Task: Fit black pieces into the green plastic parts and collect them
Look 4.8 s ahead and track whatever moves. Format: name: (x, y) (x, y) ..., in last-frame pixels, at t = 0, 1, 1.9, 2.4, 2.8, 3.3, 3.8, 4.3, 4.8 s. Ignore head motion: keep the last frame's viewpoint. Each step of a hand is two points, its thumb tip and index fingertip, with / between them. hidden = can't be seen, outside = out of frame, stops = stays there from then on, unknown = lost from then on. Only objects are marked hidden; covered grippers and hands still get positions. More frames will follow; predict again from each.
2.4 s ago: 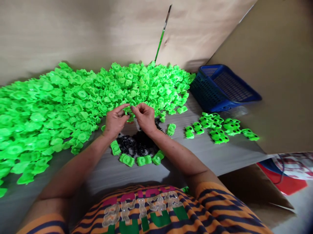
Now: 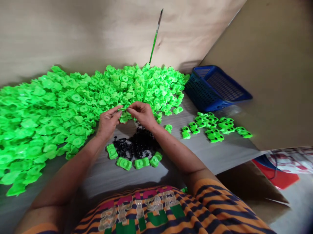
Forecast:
green plastic toy car shell: (123, 109) (118, 109) (113, 106) (122, 112) (126, 114) (126, 113) stops
left hand: (125, 110)/(123, 106) (121, 114)/(117, 100) (116, 109)/(110, 95) (126, 118)/(121, 99) (127, 123)/(127, 102) (129, 121)/(127, 102) stops
right hand: (125, 107)/(129, 111) (152, 89)/(156, 91) (116, 137)/(113, 139) (136, 118)/(135, 119) (132, 117)/(129, 121) (131, 118)/(128, 120) stops

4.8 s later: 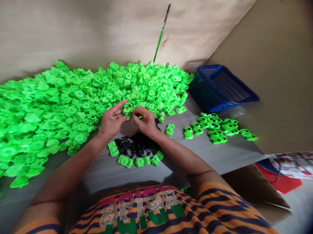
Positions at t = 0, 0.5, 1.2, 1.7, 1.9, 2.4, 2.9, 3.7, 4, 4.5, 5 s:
green plastic toy car shell: (127, 110) (126, 110) (126, 109) (165, 104) (202, 109) (204, 114) stops
green plastic toy car shell: hidden hidden hidden hidden hidden hidden (128, 109) (122, 108) (125, 109) (131, 112) (120, 107)
left hand: (130, 117)/(129, 100) (129, 114)/(126, 99) (129, 113)/(124, 99) (133, 114)/(129, 102) (135, 115)/(133, 107) (131, 116)/(132, 111) (130, 110)/(129, 103) (123, 111)/(123, 100) (124, 113)/(125, 101) (133, 117)/(131, 103) (124, 112)/(120, 99)
right hand: (132, 114)/(132, 118) (130, 115)/(131, 117) (129, 113)/(133, 111) (169, 107)/(171, 105) (211, 115)/(210, 112) (148, 122)/(147, 121) (126, 119)/(128, 121) (139, 122)/(140, 122) (140, 124)/(138, 124) (137, 115)/(137, 115) (131, 129)/(127, 131)

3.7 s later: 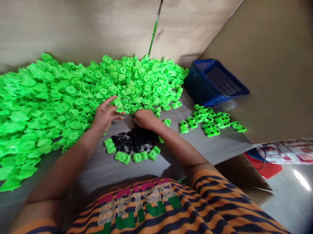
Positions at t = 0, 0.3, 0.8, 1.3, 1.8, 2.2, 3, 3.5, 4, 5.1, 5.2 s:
green plastic toy car shell: (118, 103) (121, 105) (127, 107) (116, 102) (122, 105) (128, 108) (128, 107) (127, 106) (126, 104) (124, 108) (124, 108)
left hand: (119, 107)/(118, 95) (120, 109)/(121, 97) (129, 113)/(127, 99) (119, 108)/(115, 94) (125, 111)/(121, 98) (131, 115)/(129, 103) (129, 107)/(127, 103) (127, 107)/(127, 103) unknown
right hand: (136, 118)/(136, 118) (136, 119)/(134, 120) (133, 110)/(133, 111) (128, 125)/(124, 127) (132, 118)/(129, 118) (134, 109)/(132, 110) (131, 109)/(131, 110) (129, 106)/(130, 109) (131, 106)/(131, 109) (135, 116)/(135, 116) (135, 115)/(136, 115)

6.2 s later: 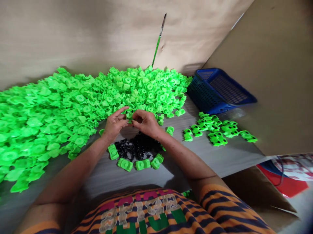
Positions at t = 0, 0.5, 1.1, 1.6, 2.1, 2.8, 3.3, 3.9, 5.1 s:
green plastic toy car shell: (130, 115) (129, 113) (129, 114) (121, 109) (124, 112) (125, 113) stops
left hand: (130, 121)/(131, 108) (131, 119)/(129, 106) (131, 119)/(129, 107) (123, 112)/(120, 102) (127, 115)/(123, 105) (126, 120)/(124, 105) (130, 118)/(125, 107) stops
right hand: (133, 121)/(134, 121) (134, 118)/(135, 119) (133, 118)/(133, 121) (135, 124)/(135, 125) (135, 126)/(134, 126) (147, 118)/(142, 116) (145, 115)/(142, 113) (137, 118)/(136, 116) (140, 119)/(139, 112)

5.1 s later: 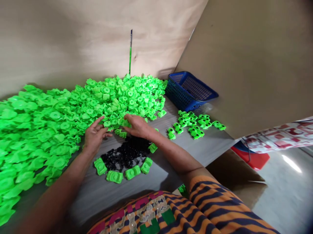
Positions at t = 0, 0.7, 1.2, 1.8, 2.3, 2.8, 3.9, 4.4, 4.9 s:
green plastic toy car shell: (107, 123) (122, 129) (190, 109) (185, 114) stops
green plastic toy car shell: hidden hidden hidden (121, 128) (110, 121) (108, 126) (113, 128) stops
left hand: (111, 127)/(105, 116) (125, 137)/(119, 120) (118, 134)/(116, 121) (111, 128)/(111, 120) (115, 126)/(109, 118) (113, 127)/(109, 121) (118, 131)/(113, 122) stops
right hand: (123, 126)/(122, 120) (119, 127)/(120, 124) (188, 110)/(186, 106) (125, 131)/(121, 128) (112, 131)/(109, 124) (132, 124)/(130, 127) (113, 124)/(120, 128) (114, 124)/(119, 129) (111, 125)/(118, 130)

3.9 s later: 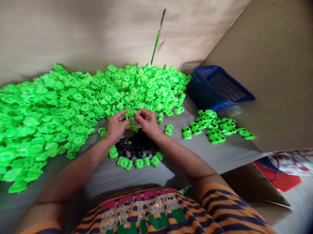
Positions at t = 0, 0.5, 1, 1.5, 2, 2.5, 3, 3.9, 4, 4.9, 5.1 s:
green plastic toy car shell: (130, 116) (131, 117) (130, 117) (131, 115) (132, 114) (132, 114) (131, 114) (122, 111) (123, 112) (128, 115) (130, 115)
left hand: (135, 120)/(130, 111) (135, 119)/(132, 112) (134, 120)/(130, 113) (135, 118)/(133, 111) (134, 118)/(133, 111) (132, 117)/(132, 110) (133, 116)/(132, 111) (125, 114)/(122, 104) (126, 116)/(122, 104) (128, 121)/(128, 108) (128, 123)/(129, 108)
right hand: (131, 113)/(136, 118) (132, 113)/(136, 119) (130, 113)/(135, 119) (133, 113)/(136, 119) (133, 114)/(135, 119) (133, 113)/(135, 118) (132, 114)/(135, 118) (147, 122)/(145, 125) (146, 124)/(144, 128) (143, 121)/(145, 123) (136, 116)/(139, 119)

